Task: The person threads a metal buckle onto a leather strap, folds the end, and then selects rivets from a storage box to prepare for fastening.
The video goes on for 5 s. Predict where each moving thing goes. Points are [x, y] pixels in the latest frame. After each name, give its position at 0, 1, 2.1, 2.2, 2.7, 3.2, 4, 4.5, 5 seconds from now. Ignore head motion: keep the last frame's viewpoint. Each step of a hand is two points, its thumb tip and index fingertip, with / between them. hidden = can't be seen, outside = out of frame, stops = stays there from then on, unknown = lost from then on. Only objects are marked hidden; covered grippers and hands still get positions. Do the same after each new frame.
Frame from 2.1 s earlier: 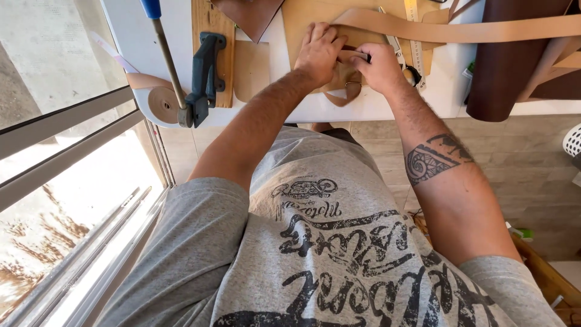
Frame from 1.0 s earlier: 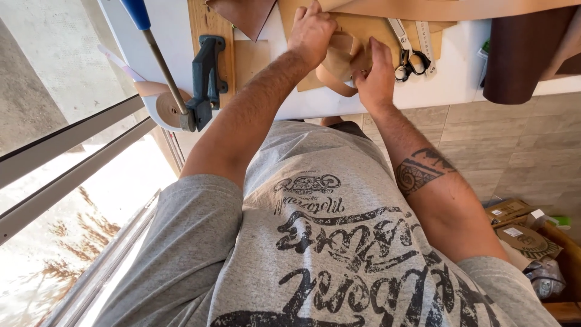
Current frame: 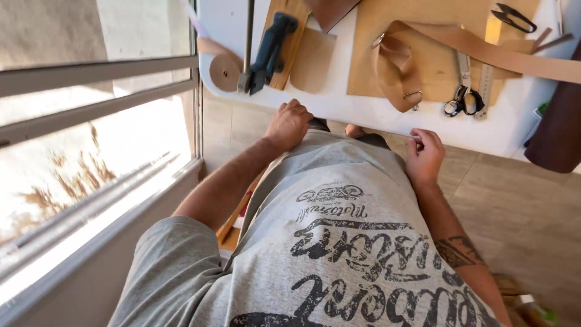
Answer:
roll of tan strap: [225, 71] [225, 71] [225, 71] [218, 70] [183, 45] [159, 46] outside outside outside
left hand: [306, 126]/[311, 119] [258, 82]/[256, 79] [187, 49]/[191, 28] [186, 45]/[191, 27] [134, 33]/outside [131, 57]/[133, 21] outside outside outside
right hand: [413, 140]/[412, 130] [298, 119]/[293, 115] [217, 104]/[216, 82] [204, 93]/[194, 50] [172, 55]/[139, 22] [118, 63]/[115, 9] outside outside outside

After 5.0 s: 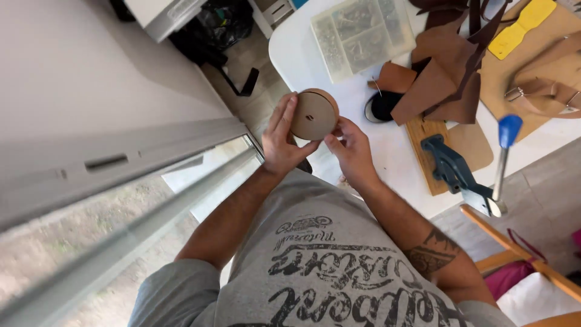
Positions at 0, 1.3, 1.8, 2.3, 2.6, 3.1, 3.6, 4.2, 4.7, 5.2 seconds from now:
roll of tan strap: [313, 114] outside stops
clear plastic rivet storage box: [362, 36] [362, 36] [362, 28] [357, 33] [362, 35] [357, 36] [355, 38] [358, 45] [373, 37] [365, 50]
left hand: [323, 135]/[295, 96] outside [339, 72]/[321, 59] [315, 30]/[313, 12] [315, 31]/[305, 17] [322, 37]/[307, 18] [319, 41]/[309, 29] outside [314, 67]/[312, 72] [333, 60]/[327, 29]
right hand: [326, 134]/[328, 116] [347, 81]/[355, 80] [398, 29]/[423, 15] [371, 55]/[390, 58] [364, 69]/[373, 71] [359, 75]/[353, 80] [360, 77]/[352, 78] [360, 56]/[354, 70] [375, 77]/[376, 74] [351, 88]/[351, 86]

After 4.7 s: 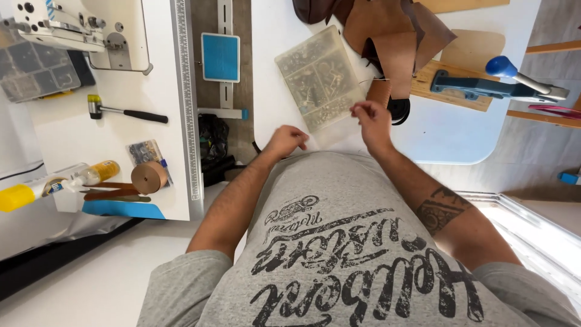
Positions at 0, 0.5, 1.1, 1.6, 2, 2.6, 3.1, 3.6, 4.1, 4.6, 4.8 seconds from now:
small cylindrical metal die: hidden hidden hidden hidden [359, 134] [339, 122] [319, 112] [342, 135] hidden hidden hidden
left hand: [307, 138]/[308, 139] [314, 121]/[286, 104] [352, 144]/[352, 119] [335, 141]/[340, 122] [298, 93]/[302, 88] [297, 83]/[302, 79] [279, 94]/[283, 93] [285, 111]/[290, 105] [310, 85]/[310, 90] [317, 92]/[312, 91] [316, 87]/[314, 88]
right hand: [356, 108]/[354, 104] [348, 131]/[346, 127] [401, 102]/[394, 108] [347, 113]/[329, 125] [358, 119]/[352, 128] [353, 126]/[348, 131] [323, 104]/[316, 105] [346, 124]/[341, 129] [332, 123]/[331, 115] [376, 145]/[371, 145] [378, 150]/[374, 148]

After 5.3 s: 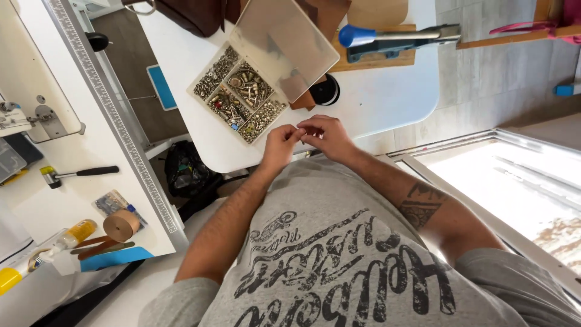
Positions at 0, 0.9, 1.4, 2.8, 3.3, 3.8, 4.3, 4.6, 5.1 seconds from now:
left hand: [304, 130]/[302, 138] [365, 140]/[366, 145] [382, 102]/[385, 107] [389, 109]/[390, 109] [422, 81]/[420, 78] [423, 79]/[419, 84] [372, 122]/[370, 122] [365, 129]/[364, 128] [357, 139]/[356, 138]
right hand: [300, 138]/[298, 125] [361, 126]/[350, 135] [426, 94]/[416, 91] [413, 39]/[430, 31] [426, 84]/[421, 76] [435, 45]/[432, 44] [425, 36]/[429, 30] [419, 33]/[418, 32] [426, 29]/[428, 27]

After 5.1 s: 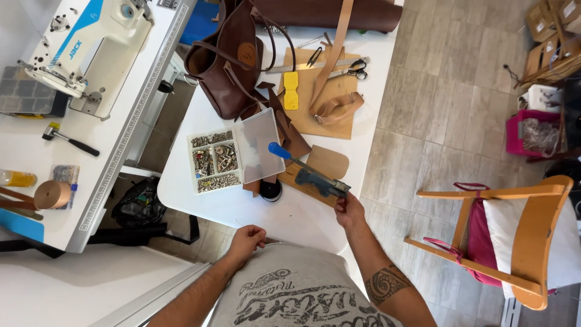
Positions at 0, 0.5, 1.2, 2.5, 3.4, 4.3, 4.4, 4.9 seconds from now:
left hand: [264, 233]/[265, 233] [257, 235]/[257, 235] [265, 244]/[265, 245] [297, 264]/[293, 261] [335, 197]/[339, 191] stops
right hand: [344, 192]/[345, 191] [346, 190]/[348, 190] [345, 192]/[349, 191] [342, 197]/[344, 189] [354, 180]/[350, 178] [356, 183]/[350, 182] [355, 187]/[350, 183] [361, 200]/[352, 191]

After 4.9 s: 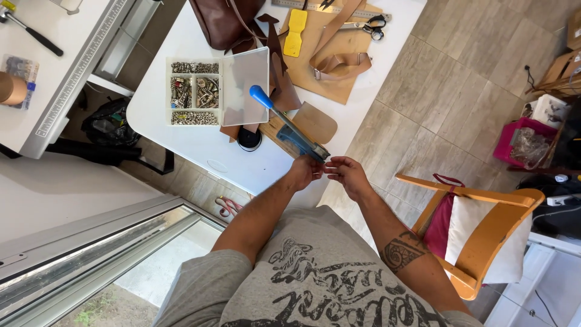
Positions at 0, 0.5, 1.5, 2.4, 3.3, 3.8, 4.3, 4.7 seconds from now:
left hand: [315, 160]/[320, 160] [314, 159]/[320, 154] [315, 160]/[317, 157] [216, 130]/[214, 123] [208, 102]/[202, 95] [286, 166]/[291, 160] [298, 168]/[299, 149] [304, 174]/[309, 159]
right hand: [337, 170]/[331, 159] [333, 168]/[329, 157] [332, 158]/[327, 153] [328, 160]/[327, 164] [320, 157]/[322, 154] stops

